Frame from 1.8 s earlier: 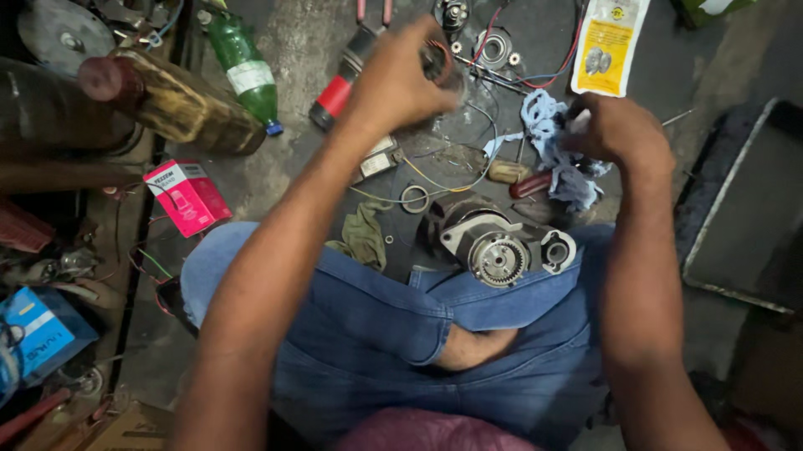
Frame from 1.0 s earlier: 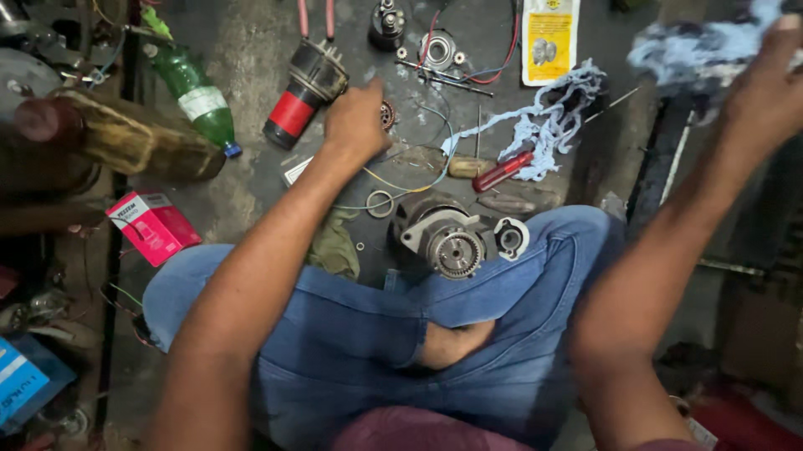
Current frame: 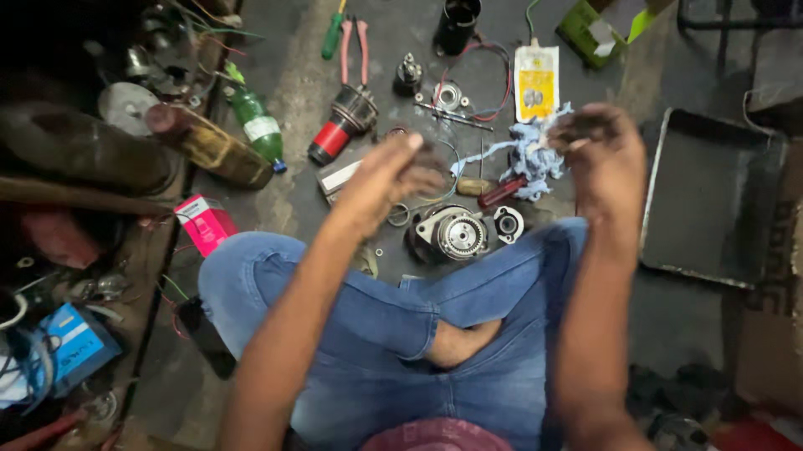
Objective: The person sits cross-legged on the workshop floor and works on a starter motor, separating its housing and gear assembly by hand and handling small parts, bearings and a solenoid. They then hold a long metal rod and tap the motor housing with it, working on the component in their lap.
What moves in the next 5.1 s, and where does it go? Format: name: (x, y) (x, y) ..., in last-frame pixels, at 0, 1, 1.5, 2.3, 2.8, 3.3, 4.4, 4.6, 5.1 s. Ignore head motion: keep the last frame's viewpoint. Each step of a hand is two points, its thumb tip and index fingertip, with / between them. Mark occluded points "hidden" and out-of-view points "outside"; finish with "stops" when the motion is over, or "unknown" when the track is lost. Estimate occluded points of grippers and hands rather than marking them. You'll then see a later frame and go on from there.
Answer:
left hand: (413, 142)/(428, 146) (463, 241)/(467, 200) (455, 255)/(457, 198) (453, 256)/(455, 200) (436, 173)/(439, 141) (426, 169)/(486, 156) (446, 251)/(466, 192) (440, 242)/(464, 190) (446, 236)/(461, 190)
right hand: (574, 145)/(587, 105) (495, 188)/(492, 172) (478, 207)/(479, 195) (481, 209)/(480, 196) (515, 198)/(510, 187) (446, 223)/(452, 206) (463, 263)/(468, 254) (450, 256)/(449, 242) (451, 244)/(467, 237)

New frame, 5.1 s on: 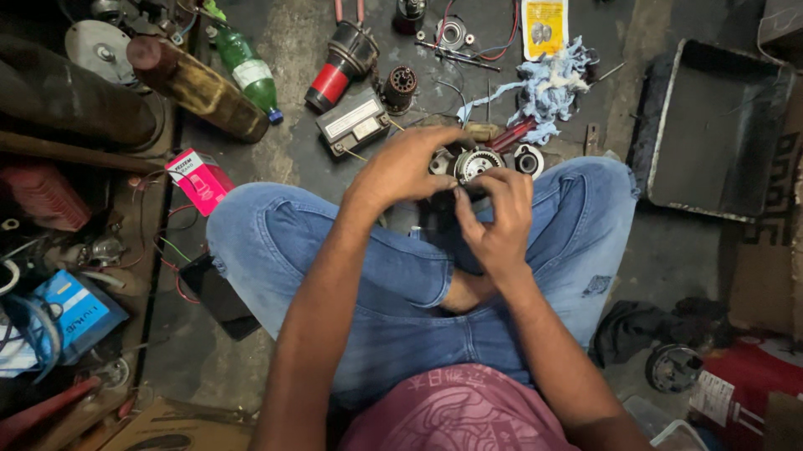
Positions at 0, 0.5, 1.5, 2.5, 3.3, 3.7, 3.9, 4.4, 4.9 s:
starter motor gear housing: (477, 165) (478, 168) (478, 167) (474, 175) (472, 175) (476, 176) (475, 177) (477, 175) (472, 182)
left hand: (452, 185)/(466, 136) (451, 184)/(465, 138) (445, 179)/(464, 143) (441, 185)/(450, 154) (439, 183)/(447, 150) (455, 184)/(449, 156) (455, 181)/(447, 159) (461, 186)/(447, 155) (430, 128)/(417, 115)
right hand: (459, 191)/(475, 181) (461, 190)/(478, 180) (457, 185)/(473, 175) (449, 182)/(484, 140) (448, 184)/(480, 145) (454, 197)/(491, 152) (455, 193)/(487, 151) (454, 192)/(488, 147) (539, 98)/(574, 43)

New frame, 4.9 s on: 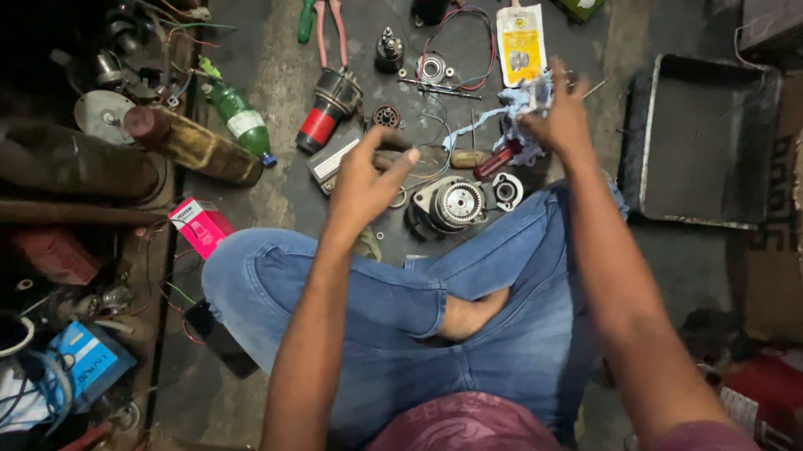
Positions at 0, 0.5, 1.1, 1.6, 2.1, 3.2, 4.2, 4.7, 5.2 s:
shredded light blue rag: (529, 110) (650, 95) (603, 83) (612, 91) stops
small battery with leads: (331, 164) (331, 164) (349, 168) (301, 191) (276, 188) stops
red and black motor: (327, 110) (334, 107) (322, 113) (322, 113) (320, 106) (290, 95) stops
red-handled screwdriver: (497, 159) (497, 159) (497, 159) (497, 159) (498, 158) (498, 173) (529, 178) (546, 180) (546, 180)
tan-handled screwdriver: (468, 159) (468, 159) (468, 159) (468, 159) (468, 159) (468, 159) (468, 159) (468, 159) (531, 107)
looped red and blue wire: (460, 49) (460, 49) (460, 49) (460, 49) (460, 49) (460, 49) (510, 33) (560, 46) (560, 46)
yellow and white grease pouch: (521, 45) (521, 45) (521, 45) (521, 45) (521, 45) (521, 45) (536, 39) (540, 51) (540, 51)
left hand: (414, 156)/(401, 144) (350, 128)/(330, 111) (357, 190)/(332, 145) (301, 190)/(283, 178) (375, 152)/(355, 103) (354, 105)/(352, 66) (371, 119)/(364, 110) (323, 62)/(307, 61) (330, 63)/(315, 55)
right hand: (526, 114)/(555, 60) (676, 88)/(687, 68) (574, 112)/(605, 78) (526, 133)/(542, 115) (510, 140)/(521, 120) (510, 175)/(510, 157) (514, 85)/(520, 79) (499, 100)/(520, 99) (551, 107)/(561, 98)

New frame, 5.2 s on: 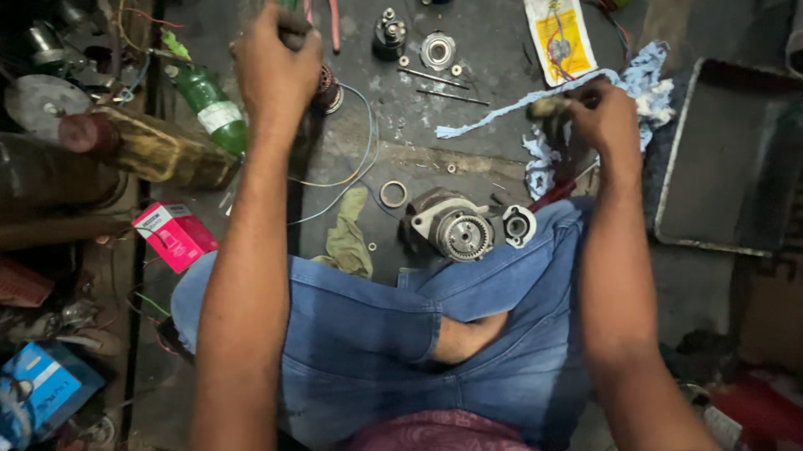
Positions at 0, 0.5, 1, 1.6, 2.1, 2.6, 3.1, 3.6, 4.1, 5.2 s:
starter motor gear housing: (462, 231) (466, 228) (457, 215) (301, 133) (251, 121) (387, 161) (484, 207) (479, 213) (477, 215) (474, 218)
dark hollow cylindrical casing: (417, 234) hidden hidden (455, 207) (549, 146) (457, 202) hidden hidden hidden (432, 219)
left hand: (316, 38)/(298, 27) (440, 268)/(457, 186) (450, 235)/(447, 168) (352, 138)/(294, 77) (338, 109)/(270, 65) (436, 172)/(397, 109) (485, 232)/(482, 167) (466, 233)/(462, 162) (446, 228)/(454, 164) (429, 173)/(426, 135)
right hand: (564, 100)/(575, 88) (541, 121)/(546, 108) (508, 165)/(514, 133) (463, 237)/(478, 158) (527, 165)/(592, 110) (477, 229)/(477, 156) (544, 152)/(556, 114) (535, 144)/(518, 130) (488, 70)/(492, 63) (439, 4)/outside

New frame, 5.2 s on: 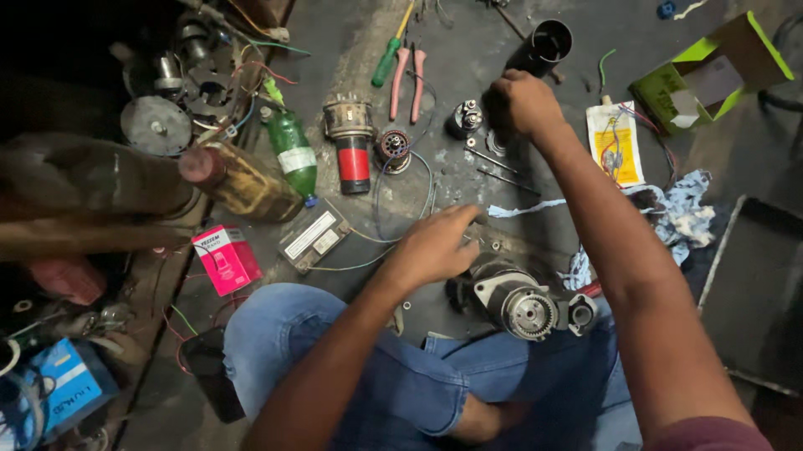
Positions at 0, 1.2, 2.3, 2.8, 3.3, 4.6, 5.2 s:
starter motor gear housing: (524, 308) (524, 308) (524, 308) (521, 283) stops
shiny round metal washer: (496, 142) hidden (563, 282) (525, 282) hidden hidden hidden
left hand: (474, 245)/(476, 209) (473, 227)/(470, 202) (458, 169)/(480, 181) (488, 275)/(505, 232) (510, 244)/(533, 218) (452, 194)/(478, 185) (476, 218)/(496, 208)
right hand: (504, 97)/(493, 86) (482, 159)/(469, 148) (560, 274)/(568, 264) (524, 305)/(524, 289) (551, 285)/(564, 269) (542, 294)/(549, 281) (542, 287)/(557, 269)

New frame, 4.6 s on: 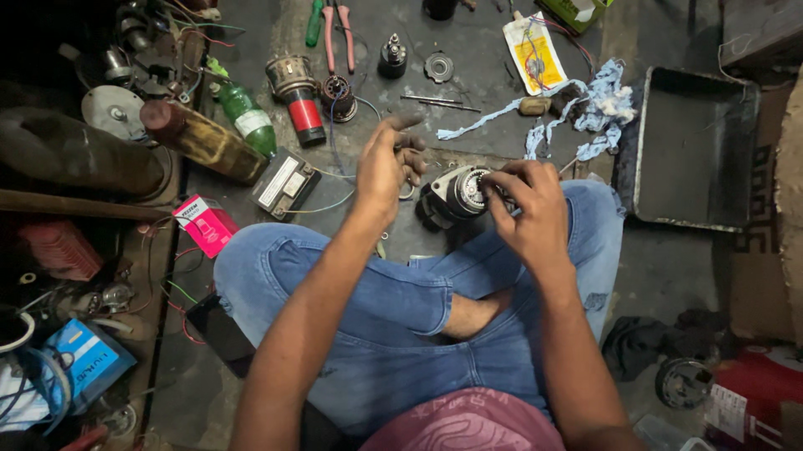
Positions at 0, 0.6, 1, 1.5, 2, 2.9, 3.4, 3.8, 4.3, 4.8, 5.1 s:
left hand: (394, 130)/(415, 118) (419, 146)/(435, 134) (427, 149)/(439, 139) (432, 152)/(442, 142) (465, 175)/(459, 158) (426, 133)/(483, 131) (456, 158)/(455, 146) (462, 166)/(453, 152) (485, 203)/(486, 177) (474, 188)/(479, 163) (408, 129)/(399, 116)
right hand: (488, 193)/(490, 178) (487, 188)/(495, 167) (497, 189)/(503, 169) (488, 192)/(490, 177) (486, 188)/(491, 172) (502, 186)/(512, 165) (487, 205)/(497, 186) (510, 213)/(501, 195) (508, 210)/(503, 195) (506, 217)/(497, 197) (582, 126)/(588, 107)

